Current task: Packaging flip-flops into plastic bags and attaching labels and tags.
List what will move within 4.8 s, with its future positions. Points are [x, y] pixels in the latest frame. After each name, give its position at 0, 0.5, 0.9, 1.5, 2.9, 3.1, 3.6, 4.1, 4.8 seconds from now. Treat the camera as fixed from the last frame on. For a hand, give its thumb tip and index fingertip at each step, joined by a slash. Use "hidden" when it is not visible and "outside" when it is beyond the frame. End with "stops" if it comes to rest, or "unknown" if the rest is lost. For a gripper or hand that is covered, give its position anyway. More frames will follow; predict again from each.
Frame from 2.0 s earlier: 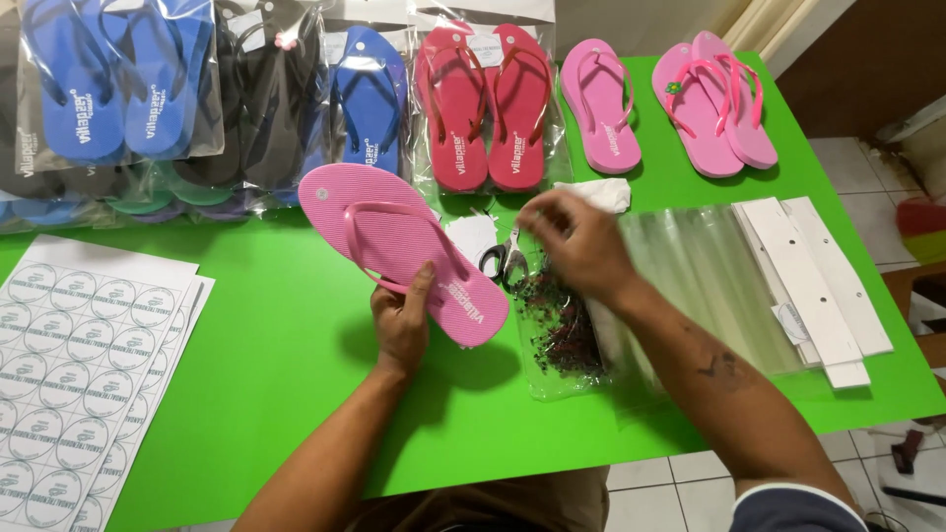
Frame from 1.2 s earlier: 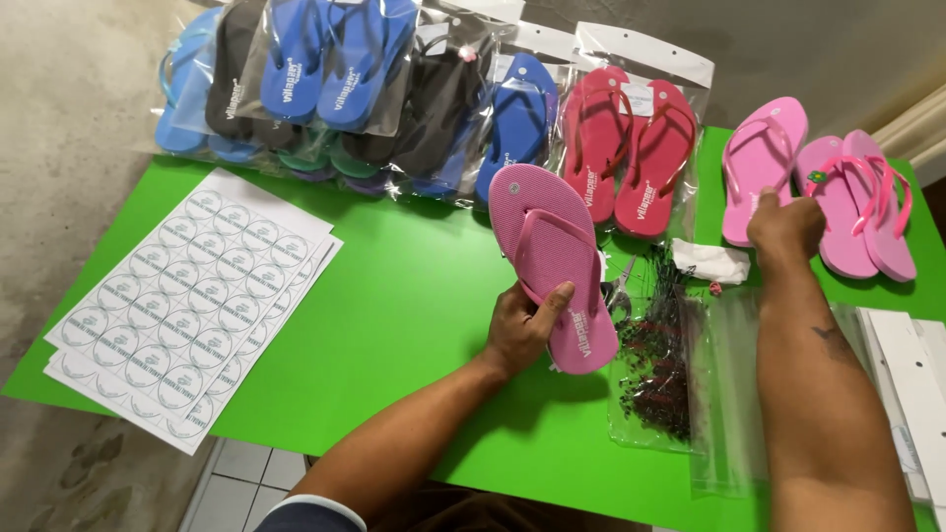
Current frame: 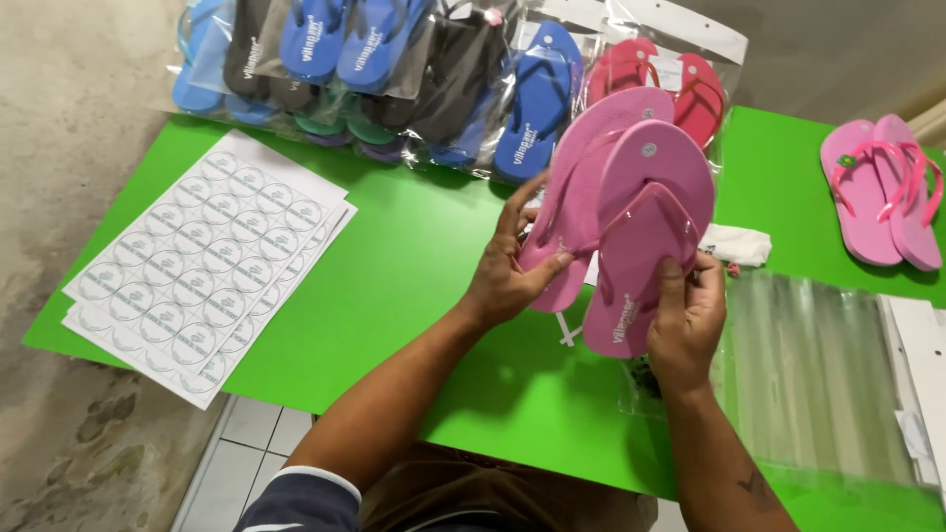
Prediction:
pink flip-flop: [576, 192] [574, 172] [589, 179] [602, 180] [538, 192] [535, 193] [471, 231] [449, 294] [436, 279]
pink flip-flop: [650, 236] [694, 220] [680, 218] [700, 209] [735, 250] [728, 256] [613, 260] [565, 276] [548, 297]
left hand: [569, 257]/[541, 173] [539, 237]/[518, 171] [568, 251]/[556, 196] [569, 249]/[559, 197] [498, 211]/[591, 232] [496, 217]/[548, 259] [463, 249]/[461, 263] [448, 275]/[406, 240] [533, 256]/[534, 242]
right hand: [671, 263]/[670, 262] [710, 254]/[721, 242] [702, 245]/[710, 226] [722, 250]/[736, 232] [738, 280]/[659, 250] [720, 287]/[653, 256] [639, 265]/[624, 265] [587, 301]/[588, 290] [569, 325]/[570, 308]

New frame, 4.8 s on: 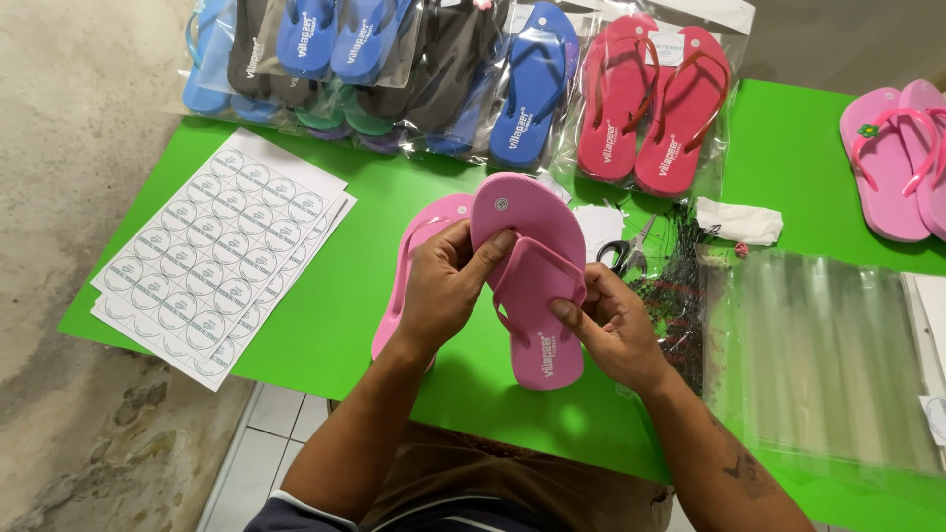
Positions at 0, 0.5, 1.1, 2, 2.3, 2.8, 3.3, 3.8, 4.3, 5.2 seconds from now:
pink flip-flop: [415, 259] [415, 259] [441, 292] [433, 269] [436, 268] [440, 281] stops
pink flip-flop: [535, 278] [539, 292] [539, 288] [508, 279] stops
thin black tag fastener: hidden hidden hidden hidden hidden hidden hidden hidden [687, 223] [711, 198]
left hand: [510, 235]/[514, 222] [523, 248]/[524, 243] [427, 293]/[402, 258] [477, 335]/[462, 295] [481, 339]/[461, 300] [575, 362]/[565, 315] [637, 247]/[630, 237] [655, 226]/[636, 232] [683, 222]/[671, 229] [719, 180]/[708, 181]
right hand: [555, 305]/[558, 288] [580, 284]/[593, 281] [569, 274]/[577, 283] [495, 328]/[502, 296] [496, 330]/[504, 300] [657, 273]/[656, 253] [682, 289]/[693, 267] [683, 289]/[693, 269] [686, 282]/[697, 258] [690, 275]/[692, 258]

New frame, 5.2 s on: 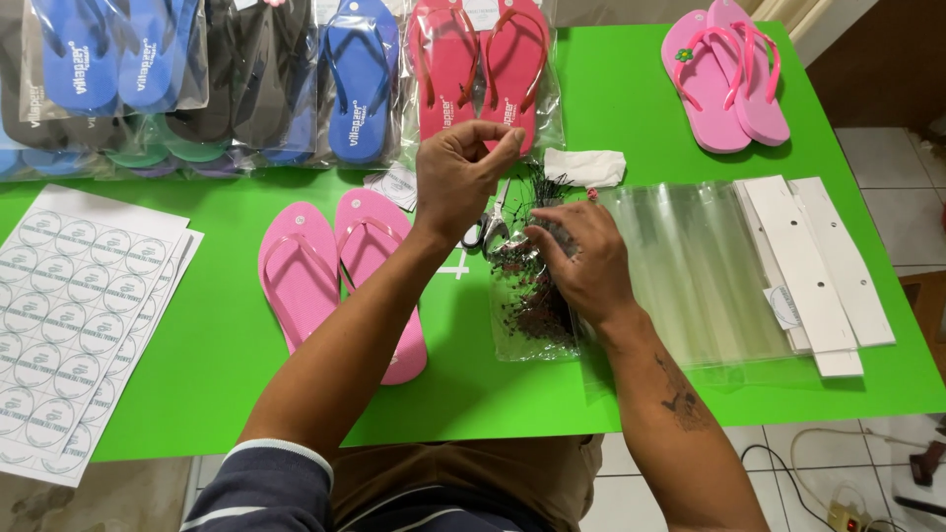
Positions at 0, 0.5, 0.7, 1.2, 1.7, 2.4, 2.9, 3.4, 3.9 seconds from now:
thin black tag fastener: [523, 151] [526, 214] [518, 249] [406, 304] [396, 265] [367, 277] [373, 273] [359, 274] [333, 270]
left hand: [523, 132]/[518, 134] [521, 195]/[519, 194] [515, 249]/[515, 253] [392, 310]/[398, 298] [314, 283]/[299, 266] [331, 288]/[308, 268] [331, 287]/[310, 268] [328, 278]/[314, 269] [296, 273]/[299, 277]
right hand: [529, 230]/[533, 212] [533, 228]/[529, 214] [530, 252]/[548, 202] [419, 304]/[410, 308] [437, 265]/[441, 266] [409, 266]/[422, 263] [418, 260]/[429, 258] [397, 272]/[404, 268] [362, 269]/[363, 268]

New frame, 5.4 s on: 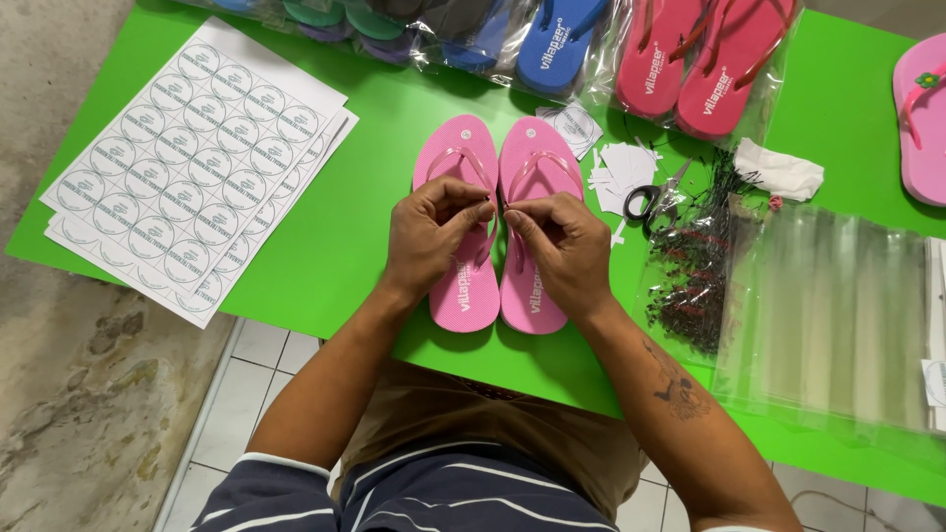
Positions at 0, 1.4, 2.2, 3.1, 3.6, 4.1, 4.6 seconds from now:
left hand: [496, 204]/[488, 190] [497, 207]/[496, 196] [500, 207]/[501, 206] stops

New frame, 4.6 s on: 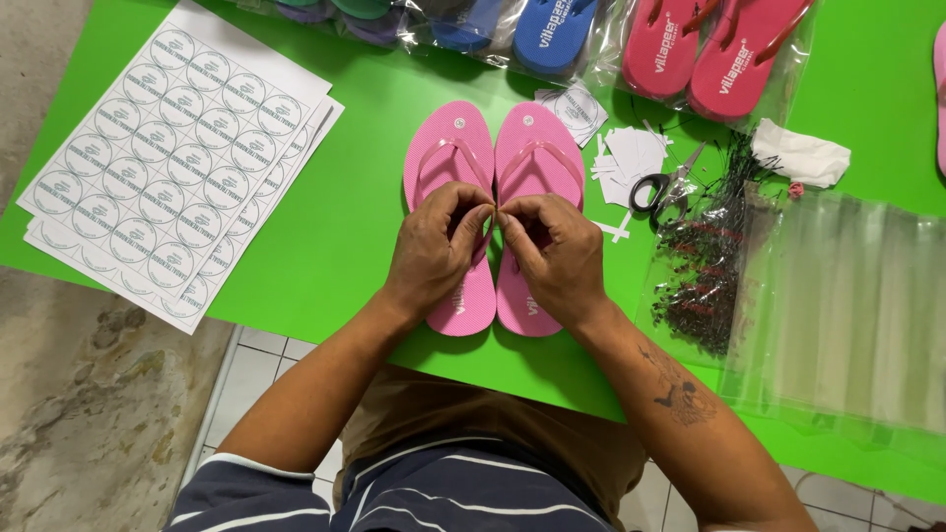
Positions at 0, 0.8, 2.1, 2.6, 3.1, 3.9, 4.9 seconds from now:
pink flip-flop: [452, 217] [452, 217] [452, 41] outside stops
pink flip-flop: [537, 217] [537, 217] [559, 81] [556, 39] stops
clear plastic bag with white header: [854, 310] [854, 310] [854, 310] [854, 310] [854, 310] [870, 324] [700, 328]
left hand: [490, 204]/[491, 204] [493, 210]/[493, 205] [524, 67]/outside [538, 3]/outside [619, 285]/[642, 242] [633, 291]/[662, 263] [624, 280]/[623, 258]
right hand: [502, 213]/[504, 214] [502, 211]/[503, 207] [571, 358]/[575, 337] [571, 357]/[573, 340] [692, 371]/[732, 356] [824, 367]/[815, 385] [814, 347]/[853, 335]

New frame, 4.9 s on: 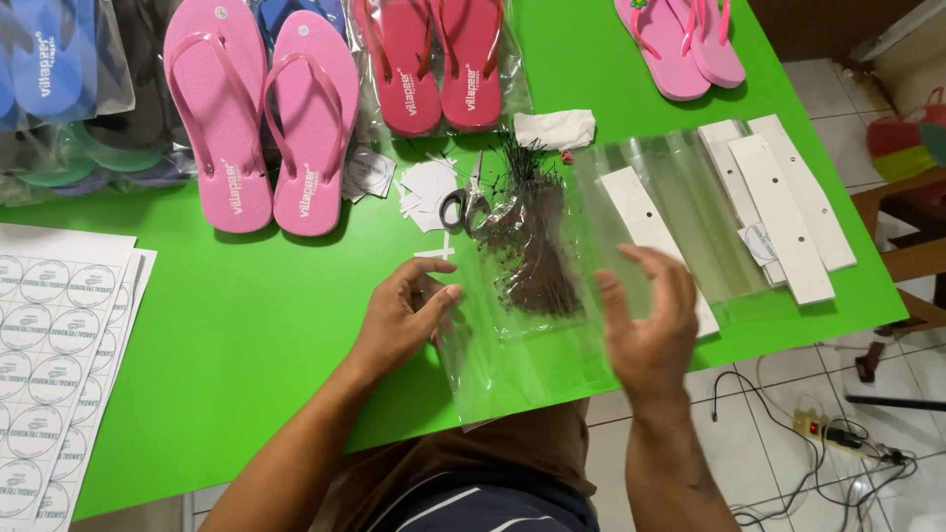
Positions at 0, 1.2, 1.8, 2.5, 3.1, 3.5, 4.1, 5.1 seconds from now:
clear plastic bag with white header: [569, 293] [380, 293] [292, 304] [274, 311] [287, 305] [284, 310] [280, 329] [263, 355]
left hand: [451, 290]/[447, 271] [236, 287]/[254, 316] [364, 228]/[323, 169] [350, 227]/[306, 167] [312, 239]/[293, 178] [308, 237]/[332, 214] [329, 254]/[318, 241] [348, 251]/[356, 216]
right hand: [599, 277]/[622, 253] [505, 267]/[522, 269] [380, 300]/[403, 295] [375, 249]/[373, 262] [409, 226]/[397, 214] [409, 235]/[389, 217] [395, 226]/[371, 225] [384, 229]/[384, 237]

